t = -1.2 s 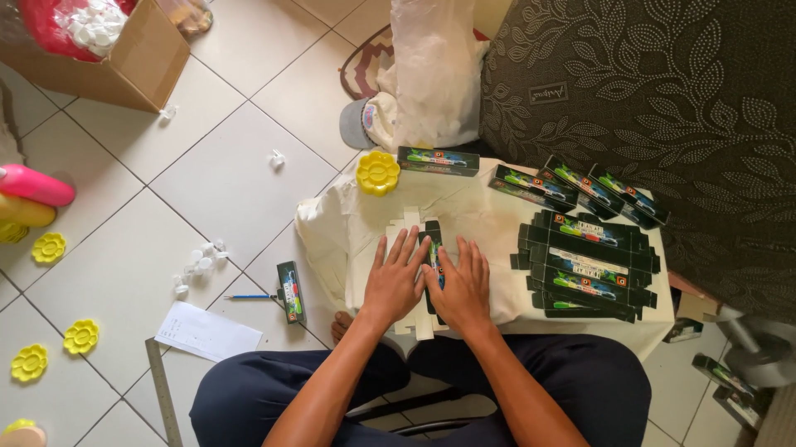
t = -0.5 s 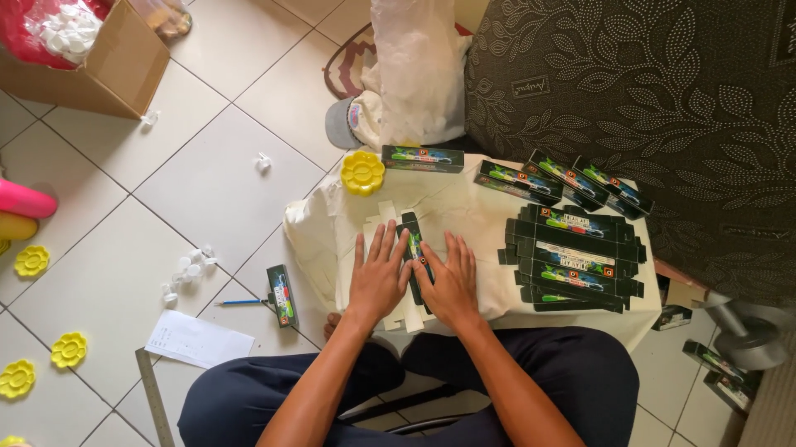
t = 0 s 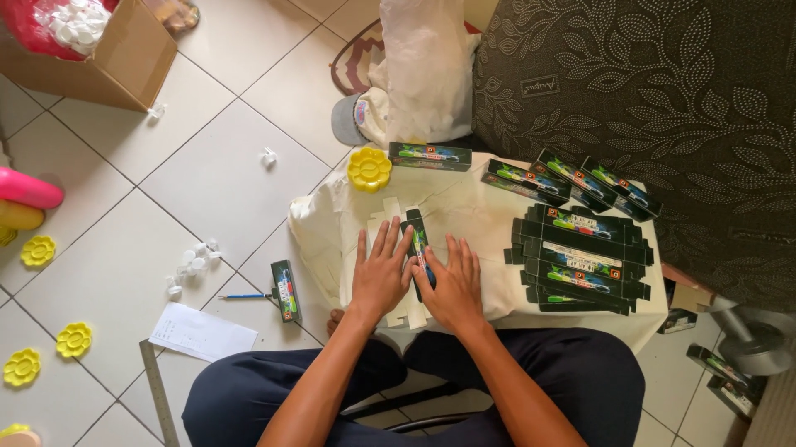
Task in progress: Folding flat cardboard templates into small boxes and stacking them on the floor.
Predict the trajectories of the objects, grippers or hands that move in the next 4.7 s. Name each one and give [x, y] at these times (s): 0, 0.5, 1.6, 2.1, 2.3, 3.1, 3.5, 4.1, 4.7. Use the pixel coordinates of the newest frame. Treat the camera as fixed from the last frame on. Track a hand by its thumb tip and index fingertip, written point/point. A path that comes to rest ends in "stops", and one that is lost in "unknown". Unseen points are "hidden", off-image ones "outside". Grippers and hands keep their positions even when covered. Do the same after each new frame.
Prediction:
left hand: [415, 258]/[411, 226] [416, 258]/[405, 224] [416, 258]/[404, 225] [415, 257]/[400, 223] [417, 256]/[404, 221] [419, 253]/[405, 220] [422, 255]/[408, 219] [417, 258]/[413, 230] [419, 267]/[418, 244]
right hand: [414, 269]/[425, 250] [416, 272]/[423, 249] [423, 306]/[438, 279] [426, 322]/[452, 292] [421, 296]/[441, 266] [438, 262]/[444, 236] [433, 256]/[426, 243] [435, 264]/[437, 253] [432, 269]/[435, 253]

